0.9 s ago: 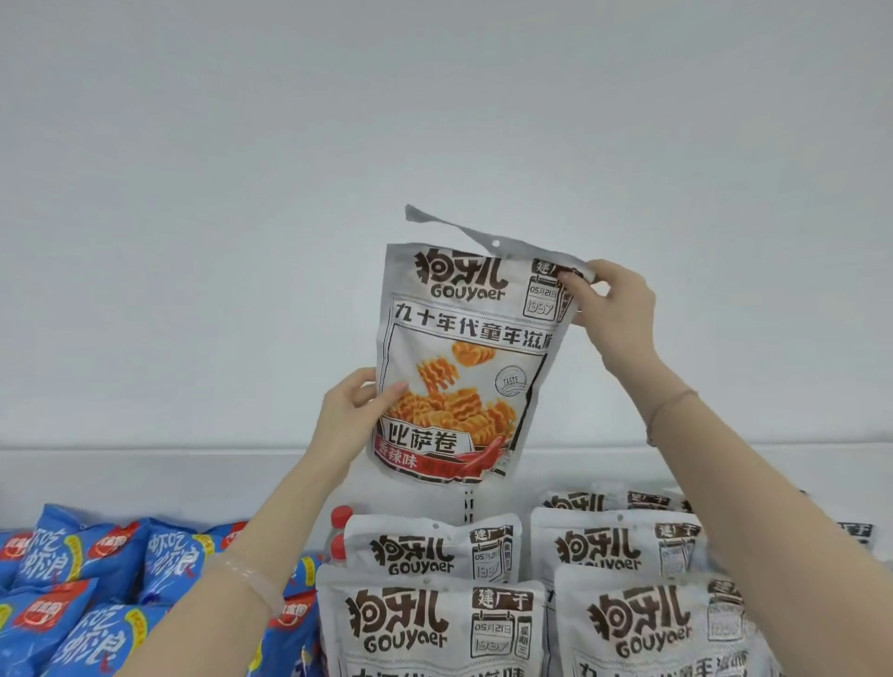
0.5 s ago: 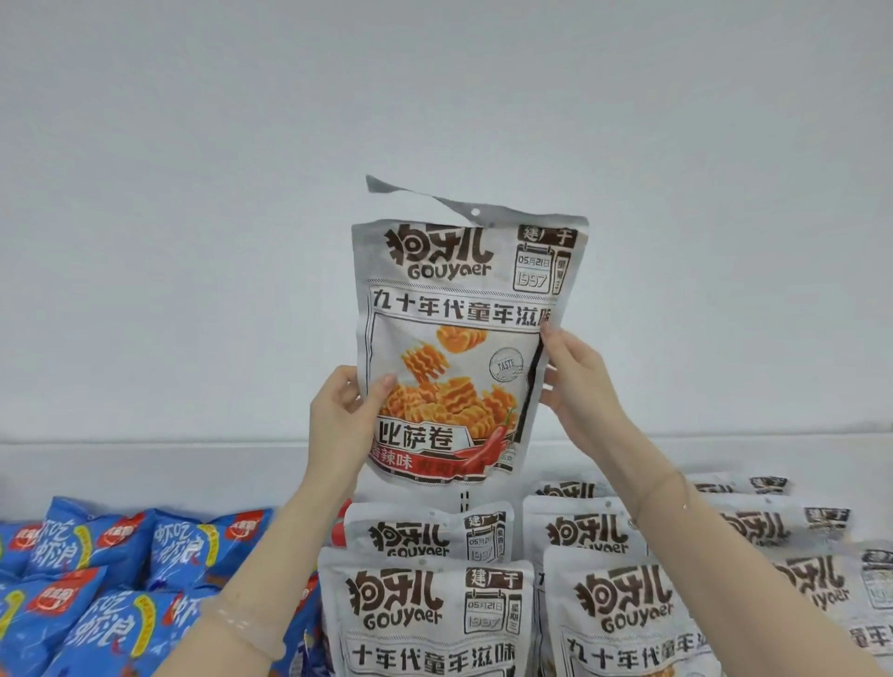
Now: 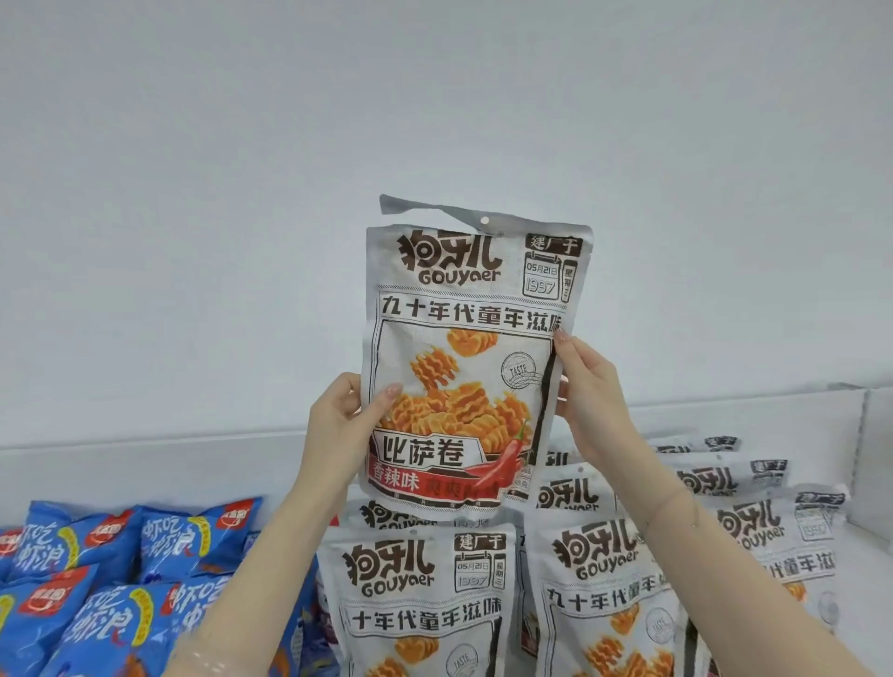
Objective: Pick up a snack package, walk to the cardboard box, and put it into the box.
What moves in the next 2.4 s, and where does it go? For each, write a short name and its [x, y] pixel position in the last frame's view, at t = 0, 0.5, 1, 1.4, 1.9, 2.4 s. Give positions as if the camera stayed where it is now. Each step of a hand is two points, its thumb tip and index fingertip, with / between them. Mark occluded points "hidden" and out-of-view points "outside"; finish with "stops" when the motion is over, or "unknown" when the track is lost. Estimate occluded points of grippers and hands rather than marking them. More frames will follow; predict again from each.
white Gouyaer snack bag with torn top: [467, 363] outside hidden hidden hidden hidden
left hand: [397, 384]/[386, 398] [824, 576]/[788, 556] unknown
right hand: [556, 331]/[525, 340] outside unknown

